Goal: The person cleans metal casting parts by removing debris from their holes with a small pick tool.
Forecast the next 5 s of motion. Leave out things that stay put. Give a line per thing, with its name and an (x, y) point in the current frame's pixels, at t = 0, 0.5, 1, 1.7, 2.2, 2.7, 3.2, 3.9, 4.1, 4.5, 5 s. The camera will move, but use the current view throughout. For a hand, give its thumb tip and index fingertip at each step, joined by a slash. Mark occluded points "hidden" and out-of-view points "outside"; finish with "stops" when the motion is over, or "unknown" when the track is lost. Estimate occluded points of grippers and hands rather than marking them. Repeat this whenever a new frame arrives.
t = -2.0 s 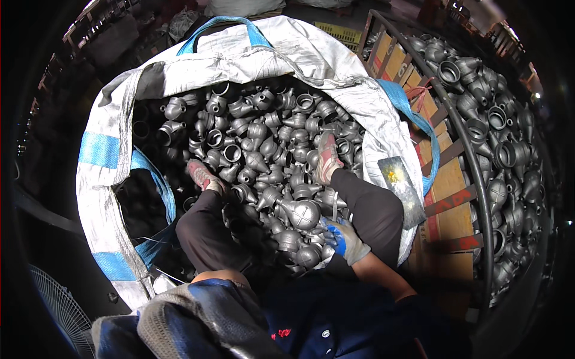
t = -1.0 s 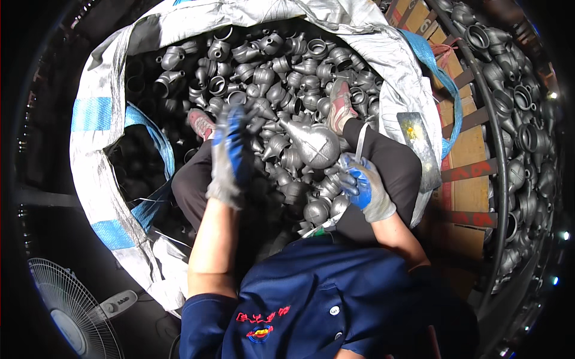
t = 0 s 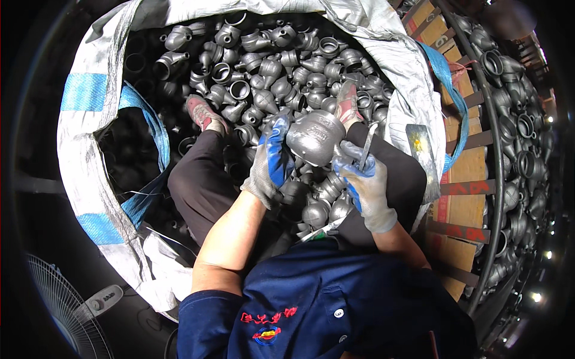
grey metal casting with spouts: (315, 137) (320, 136) (316, 140) (328, 139) (322, 139) (323, 144) (321, 148) (443, 92) (501, 50) hidden hidden
thin metal pick tool: (367, 146) (372, 143) (373, 143) (381, 151) (375, 156) (376, 148) (377, 145) (484, 88) (533, 81) (488, 42) hidden
left hand: (284, 118)/(296, 110) (296, 128)/(290, 109) (282, 121)/(297, 118) (295, 131)/(301, 110) (310, 139)/(292, 107) (291, 126)/(293, 111) (285, 128)/(292, 126) (305, 130)/(314, 131) (310, 131)/(318, 132) (313, 145)/(321, 140) (289, 143)/(294, 133)
right hand: (337, 165)/(343, 148) (347, 160)/(348, 145) (344, 159)/(348, 133) (357, 165)/(359, 141) (346, 166)/(350, 145) (354, 163)/(351, 142) (351, 161)/(348, 144) (472, 94)/(464, 91) (522, 69)/(515, 67) (478, 47)/(468, 39) (324, 88)/(326, 88)

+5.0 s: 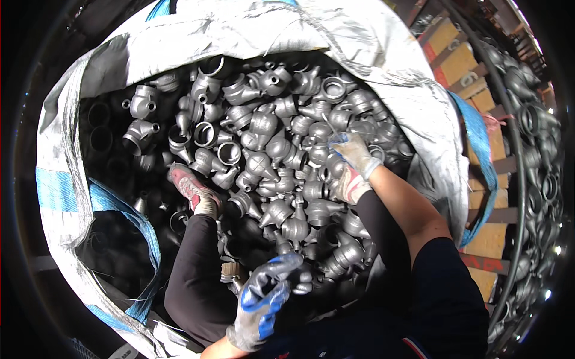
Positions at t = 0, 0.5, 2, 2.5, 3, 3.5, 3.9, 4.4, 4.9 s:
grey metal casting with spouts: (281, 148) (253, 136) (301, 208) (285, 258) (295, 265) (300, 268) (306, 266) (318, 261) (320, 263)
thin metal pick tool: hidden hidden (338, 192) (362, 257) (359, 264) (379, 272) (382, 255) (384, 239) (383, 236)
left hand: (287, 286)/(293, 267) (268, 291)/(266, 260) (245, 248)/(269, 231) (249, 231)/(274, 215) (259, 247)/(255, 212) (256, 241)/(266, 218) (266, 255)/(265, 226) (283, 273)/(283, 240) (288, 286)/(291, 246)
right hand: (329, 146)/(331, 145) (255, 138)/(246, 134) (334, 230)/(322, 216) (338, 275)/(329, 259) (334, 290)/(325, 263) (350, 282)/(344, 260) (361, 267)/(351, 247) (369, 252)/(358, 240) (375, 247)/(358, 237)

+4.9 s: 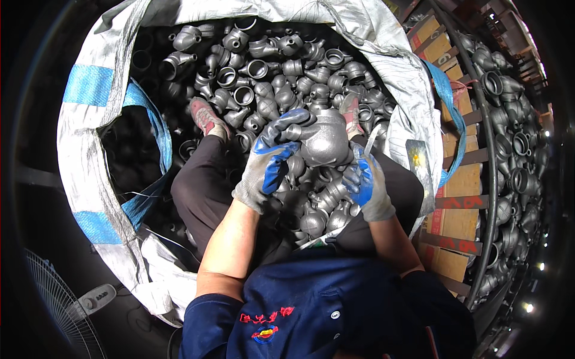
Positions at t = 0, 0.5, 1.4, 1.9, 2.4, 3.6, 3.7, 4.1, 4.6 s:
grey metal casting with spouts: (323, 139) (324, 145) (315, 153) (303, 149) (301, 148) (291, 147) stops
thin metal pick tool: (370, 143) (365, 143) (343, 146) (327, 148) (327, 149) (309, 148) (308, 149) (320, 146) (308, 146)
left hand: (299, 149)/(304, 115) (303, 146)/(303, 112) (293, 154)/(308, 142) (284, 150)/(301, 135) (282, 149)/(298, 135) (278, 147)/(289, 134) stops
right hand: (364, 152)/(350, 145) (361, 154)/(346, 152) (333, 166)/(329, 142) (345, 176)/(340, 150) (349, 174)/(342, 154) (328, 175)/(319, 152) (331, 177)/(321, 153) (339, 170)/(333, 146) (331, 177)/(321, 151)

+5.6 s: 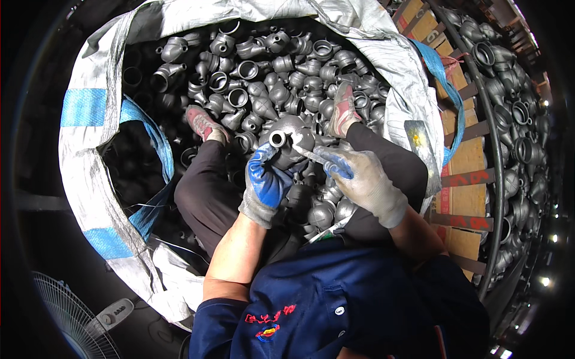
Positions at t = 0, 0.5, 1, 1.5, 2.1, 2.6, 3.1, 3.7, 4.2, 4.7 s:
grey metal casting with spouts: (290, 142) (294, 141) (296, 145) (297, 145) (296, 142) (299, 142) (305, 149) (310, 139) (313, 141) (327, 165)
thin metal pick tool: (309, 154) (343, 137) (325, 112) (330, 115) (305, 116) (330, 113) (352, 111) (365, 129) (371, 125) (357, 96)
left hand: (269, 148)/(282, 131) (273, 147)/(287, 131) (275, 149)/(293, 132) (275, 146)/(295, 129) (276, 142)/(292, 130) (273, 142)/(292, 129) (277, 139)/(304, 128) (285, 135)/(284, 117) (272, 126)/(288, 122) (301, 141)/(328, 138)
right hand: (334, 170)/(322, 151) (332, 160)/(334, 124) (323, 143)/(314, 121) (324, 149)/(318, 127) (299, 156)/(315, 113) (304, 154)/(318, 114) (345, 136)/(334, 126) (358, 142)/(347, 140) (359, 143)/(348, 138) (353, 127)/(347, 123)

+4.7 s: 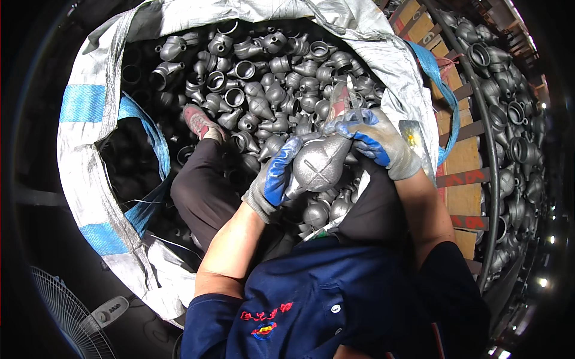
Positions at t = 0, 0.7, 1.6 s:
grey metal casting with spouts: (321, 162) (295, 143) (291, 141)
thin metal pick tool: (351, 94) (316, 158) (316, 150)
left hand: (296, 138)/(323, 136) (264, 129)/(289, 122) (261, 129)/(285, 122)
right hand: (347, 125)/(341, 121) (341, 184)/(334, 165) (337, 177)/(333, 163)

